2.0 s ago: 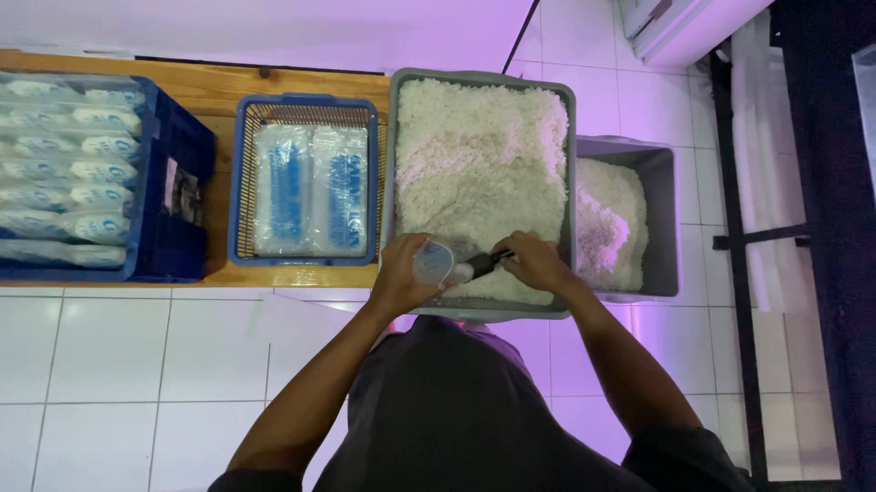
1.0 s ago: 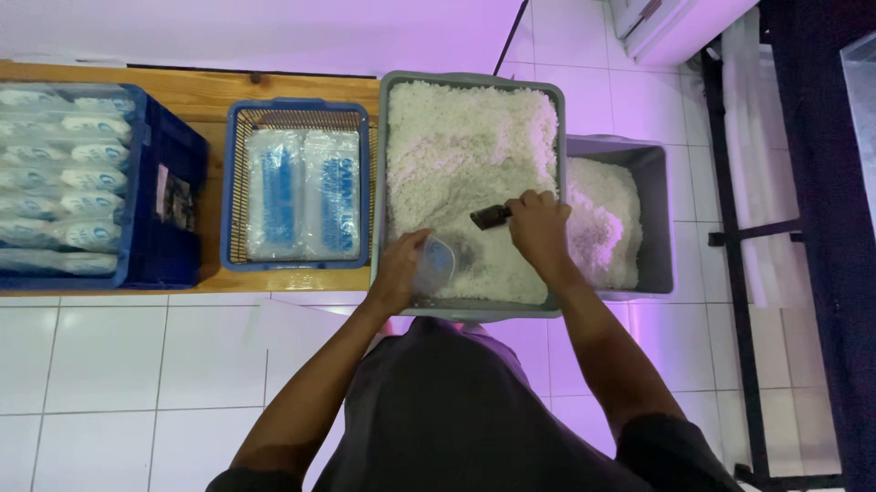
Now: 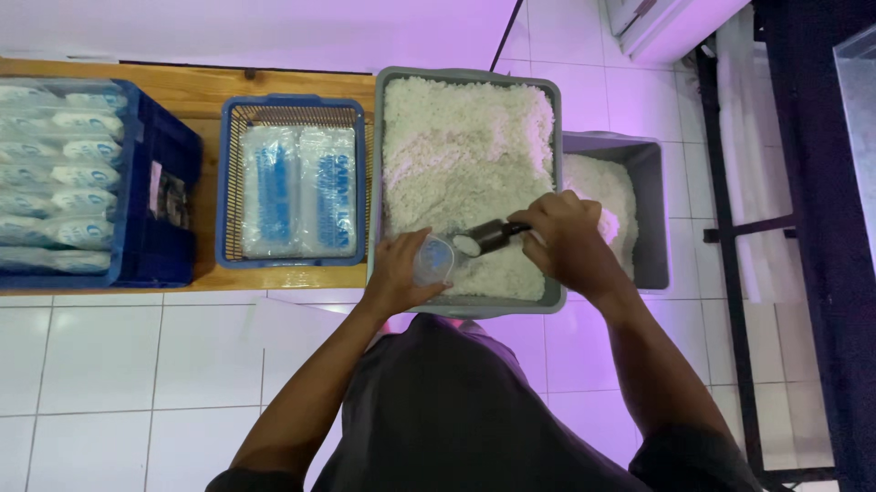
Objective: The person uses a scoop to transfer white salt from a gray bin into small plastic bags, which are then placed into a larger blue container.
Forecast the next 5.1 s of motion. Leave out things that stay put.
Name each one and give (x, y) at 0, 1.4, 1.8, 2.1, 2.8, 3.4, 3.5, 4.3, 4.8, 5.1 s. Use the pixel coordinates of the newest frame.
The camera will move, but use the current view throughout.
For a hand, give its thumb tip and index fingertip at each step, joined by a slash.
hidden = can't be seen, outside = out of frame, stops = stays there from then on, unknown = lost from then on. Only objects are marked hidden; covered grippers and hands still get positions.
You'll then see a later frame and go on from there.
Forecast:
small black scoop: (490, 236) (490, 235) (465, 243) (512, 256) (471, 229) (460, 239) (476, 216) (483, 246) (446, 246) (478, 199)
right hand: (523, 237)/(518, 223) (522, 235)/(515, 224) (498, 246)/(488, 235) (534, 257)/(539, 258) (493, 233)/(493, 221) (491, 232)/(483, 227) (512, 215)/(501, 202) (506, 239)/(500, 231) (472, 237)/(464, 232) (510, 196)/(500, 185)

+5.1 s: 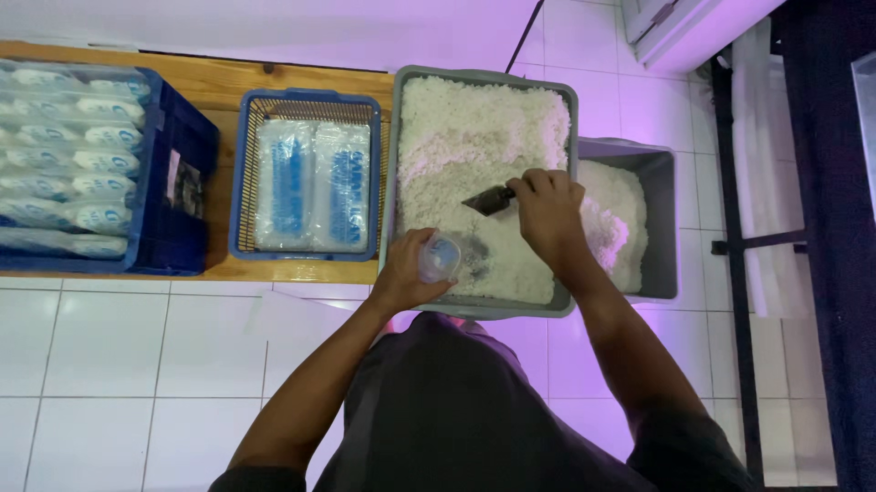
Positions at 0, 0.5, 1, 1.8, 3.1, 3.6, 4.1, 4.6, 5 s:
small black scoop: (491, 200) (476, 266) (487, 233) (472, 251) (492, 208) (467, 262) (495, 235) (476, 222) (474, 266)
right hand: (523, 198)/(513, 186) (491, 259)/(488, 253) (518, 229)/(513, 217) (485, 248)/(482, 235) (521, 211)/(513, 197) (484, 258)/(480, 253) (527, 235)/(516, 221) (508, 225)/(501, 212) (487, 263)/(481, 250)

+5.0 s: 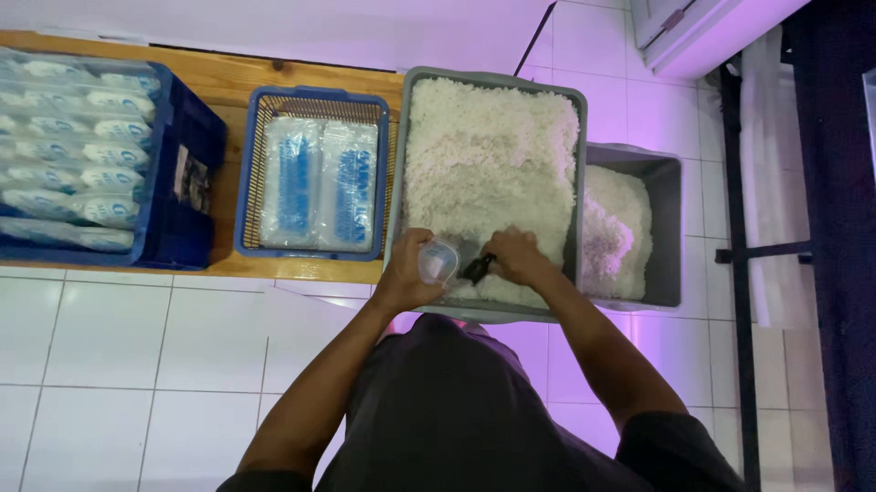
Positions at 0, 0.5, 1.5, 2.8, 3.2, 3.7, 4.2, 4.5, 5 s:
small black scoop: (478, 269) (506, 247) (466, 248) (514, 253) (464, 262) (494, 231) (458, 256) (511, 242) (445, 265)
clear plastic salt bag with blue lettering: (438, 262) (439, 260) (438, 259) (440, 261) (436, 262) (438, 260) (438, 263) (433, 258) (424, 242)
left hand: (442, 284)/(429, 243) (441, 287)/(433, 238) (448, 283)/(433, 238) (439, 286)/(431, 240) (443, 283)/(429, 239) (445, 284)/(432, 240) (445, 286)/(436, 237) (440, 279)/(427, 235) (439, 260)/(417, 213)
right hand: (490, 266)/(484, 253) (529, 244)/(522, 235) (477, 246)/(476, 239) (534, 260)/(542, 256) (475, 278)/(480, 286) (519, 238)/(519, 228) (485, 254)/(488, 256) (533, 255)/(541, 253) (450, 268)/(454, 270)

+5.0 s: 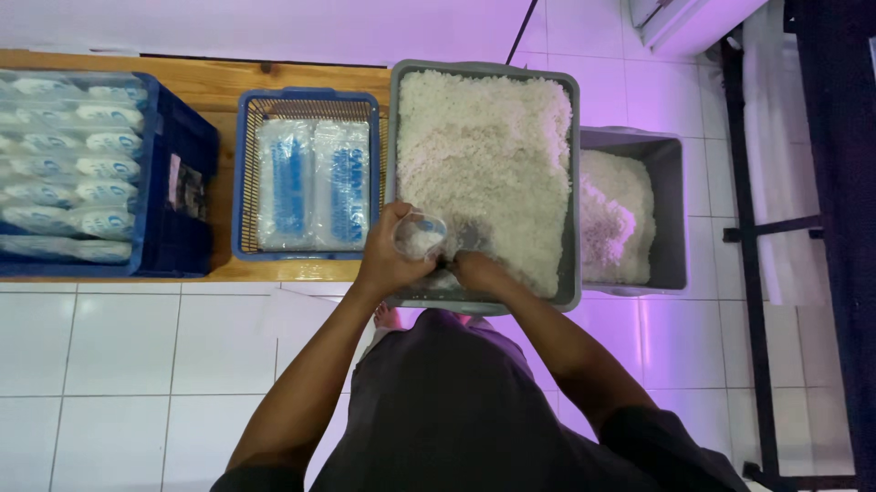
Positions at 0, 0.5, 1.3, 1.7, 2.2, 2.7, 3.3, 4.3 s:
small black scoop: (446, 261) (491, 224) (504, 237) (464, 250) (482, 233) (451, 246) (545, 277) hidden
clear plastic salt bag with blue lettering: (420, 239) (429, 256) (426, 255) (422, 253) (426, 254) (423, 258) (424, 257) (479, 218)
left hand: (436, 256)/(412, 210) (436, 275)/(420, 234) (436, 271)/(414, 231) (433, 272)/(412, 229) (432, 274)/(413, 232) (438, 275)/(416, 235) (434, 277)/(415, 234) (488, 243)/(468, 174)
right hand: (451, 264)/(455, 265) (514, 230)/(520, 222) (529, 248)/(540, 248) (480, 258)/(488, 261) (508, 239)/(505, 230) (472, 247)/(480, 242) (566, 277)/(567, 287) (471, 265)/(479, 235)

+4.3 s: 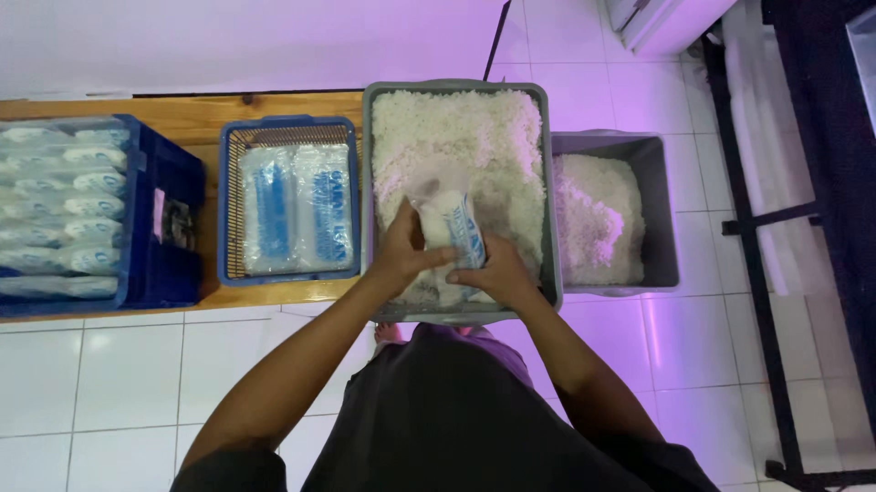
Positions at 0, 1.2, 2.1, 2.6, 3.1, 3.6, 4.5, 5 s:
clear plastic salt bag with blue lettering: (452, 230) (443, 251) (441, 255) (443, 260) (440, 258) (440, 267) stops
left hand: (459, 254)/(436, 188) (452, 280)/(436, 226) (454, 263)/(448, 241) (451, 276)/(447, 248) (445, 242)/(441, 234) (435, 223)/(437, 228) (450, 267)/(441, 236) (442, 234)/(439, 224)
right hand: (449, 276)/(456, 247) (444, 306)/(441, 290) (433, 282)/(431, 272) (447, 271)/(443, 278) (437, 303)/(432, 277) (437, 308)/(431, 287) (438, 306)/(435, 285) (442, 295)/(435, 287)

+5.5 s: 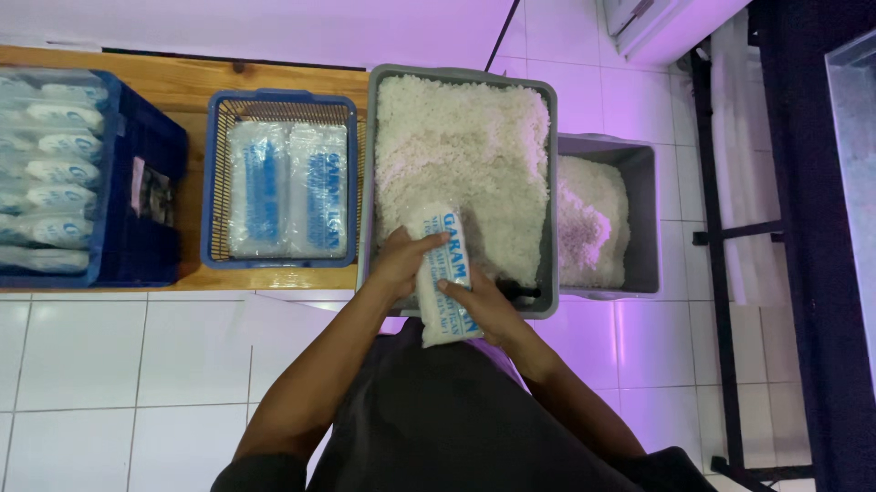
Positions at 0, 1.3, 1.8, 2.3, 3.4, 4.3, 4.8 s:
clear plastic salt bag with blue lettering: (443, 273) (436, 270) (474, 239) (471, 250) (452, 260) (438, 258) (440, 250)
left hand: (451, 237)/(444, 230) (453, 242)/(439, 230) (424, 206)/(446, 169) (455, 261)/(458, 211) (464, 258)/(460, 248) (451, 254)/(450, 244) (453, 245)/(453, 234)
right hand: (438, 279)/(439, 271) (433, 281)/(436, 271) (457, 272)/(473, 242) (457, 281)/(479, 240) (450, 227)/(453, 215) (475, 146)/(469, 161) (464, 147)/(468, 155)

